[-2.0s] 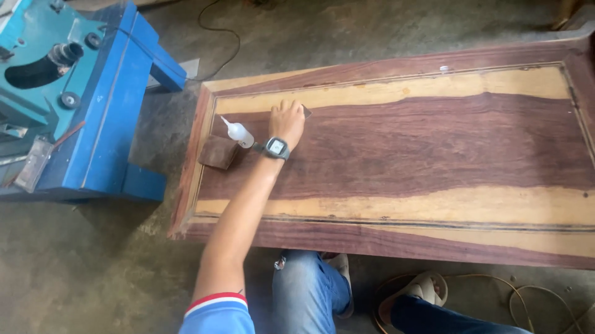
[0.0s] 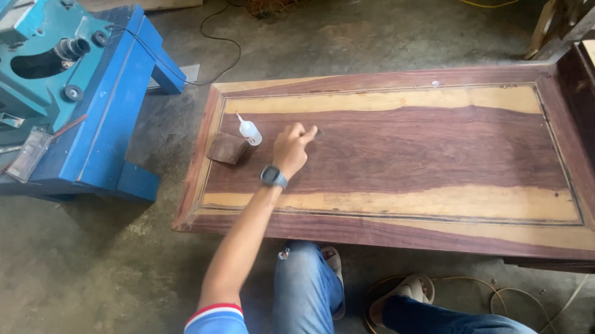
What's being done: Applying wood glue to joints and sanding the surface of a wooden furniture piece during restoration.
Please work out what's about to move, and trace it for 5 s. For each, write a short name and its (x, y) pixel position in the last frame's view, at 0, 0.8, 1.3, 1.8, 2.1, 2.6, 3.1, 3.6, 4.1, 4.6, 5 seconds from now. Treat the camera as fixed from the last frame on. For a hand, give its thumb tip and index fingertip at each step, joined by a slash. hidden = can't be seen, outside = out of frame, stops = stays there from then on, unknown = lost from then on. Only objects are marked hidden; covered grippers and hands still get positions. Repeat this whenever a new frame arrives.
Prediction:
white plastic glue bottle: (249, 132) (249, 132) (249, 132) (284, 132) (360, 117) (349, 125) (342, 127) (342, 129) (341, 129) (363, 123) (367, 179)
small folded brown sandpaper piece: (315, 132) (188, 126) (205, 121) (210, 121) (212, 120) (211, 121) (212, 117) (212, 119) (213, 119) (211, 118) (218, 119)
left hand: (300, 143)/(312, 130) (199, 129)/(200, 124) (212, 128)/(215, 125) (218, 128)/(221, 125) (218, 128)/(221, 125) (218, 128)/(215, 121) (220, 125)/(209, 112) (222, 127)/(213, 115) (223, 129)/(215, 118) (220, 126)/(211, 114) (223, 125)/(218, 116)

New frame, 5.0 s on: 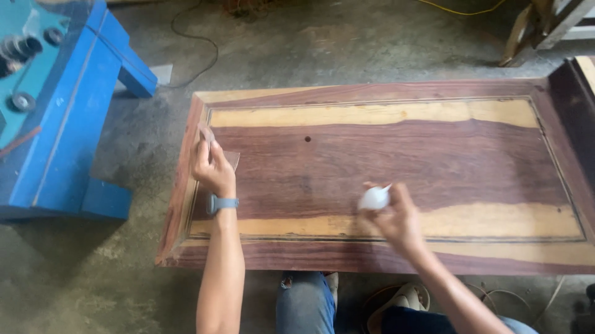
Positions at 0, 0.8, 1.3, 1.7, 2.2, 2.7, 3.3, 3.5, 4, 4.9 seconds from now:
white plastic glue bottle: (375, 199) (318, 195) stops
small folded brown sandpaper piece: (206, 135) (380, 236) (584, 253) (539, 259) (504, 184) (531, 168) (529, 147) (524, 139) (513, 133) (518, 129)
left hand: (212, 141)/(206, 131) (368, 251)/(367, 261) (436, 278)/(446, 254) (545, 277)/(542, 264) (486, 193)/(504, 192) (509, 176)/(532, 173) (515, 160)/(532, 151) (510, 152)/(527, 142) (509, 141)/(513, 139) (502, 136)/(524, 133)
right hand: (357, 209)/(373, 188) (397, 249)/(372, 228) outside/(569, 237) (558, 259)/(528, 225) outside outside outside outside outside outside

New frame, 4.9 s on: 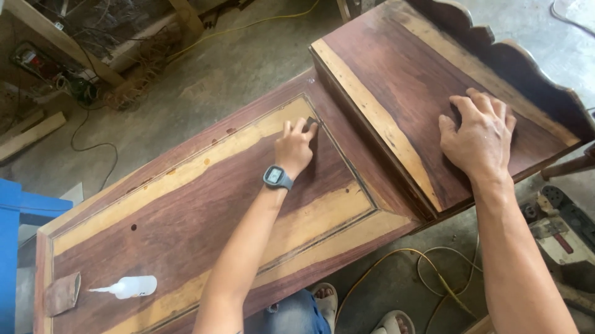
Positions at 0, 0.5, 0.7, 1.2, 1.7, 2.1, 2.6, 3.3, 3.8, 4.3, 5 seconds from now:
small folded brown sandpaper piece: (310, 124) (310, 109) (310, 117) (310, 123) (312, 112) (318, 126) (324, 110) (320, 134) (318, 118) (316, 153) (335, 153)
left hand: (299, 137)/(319, 124) (312, 117)/(310, 119) (309, 123)/(310, 128) (313, 123)/(309, 129) (319, 114)/(312, 114) (310, 130)/(320, 130) (326, 115)/(323, 110) (311, 139)/(328, 129) (319, 126)/(318, 125) (300, 168)/(323, 153) (326, 166)/(337, 161)

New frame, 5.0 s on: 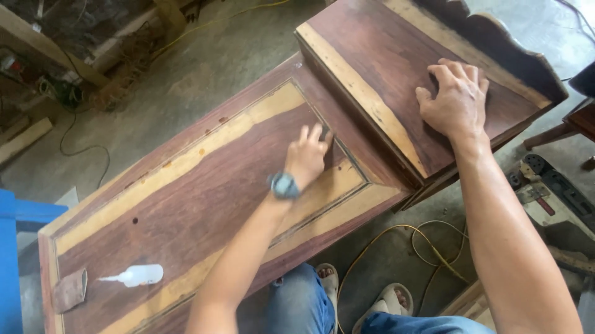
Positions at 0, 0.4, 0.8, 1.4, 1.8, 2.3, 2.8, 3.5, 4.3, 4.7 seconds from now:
small folded brown sandpaper piece: (324, 134) (326, 136) (324, 141) (326, 123) (324, 122) (326, 124) (331, 141) (327, 123) (330, 124) (333, 123)
left hand: (316, 146)/(327, 141) (319, 148)/(328, 132) (312, 161)/(331, 145) (321, 144)/(336, 127) (323, 138)/(334, 126) (322, 141)/(332, 141) (331, 157)/(341, 146) (329, 137)/(339, 125) (325, 140)/(338, 127) (329, 141)/(339, 132)

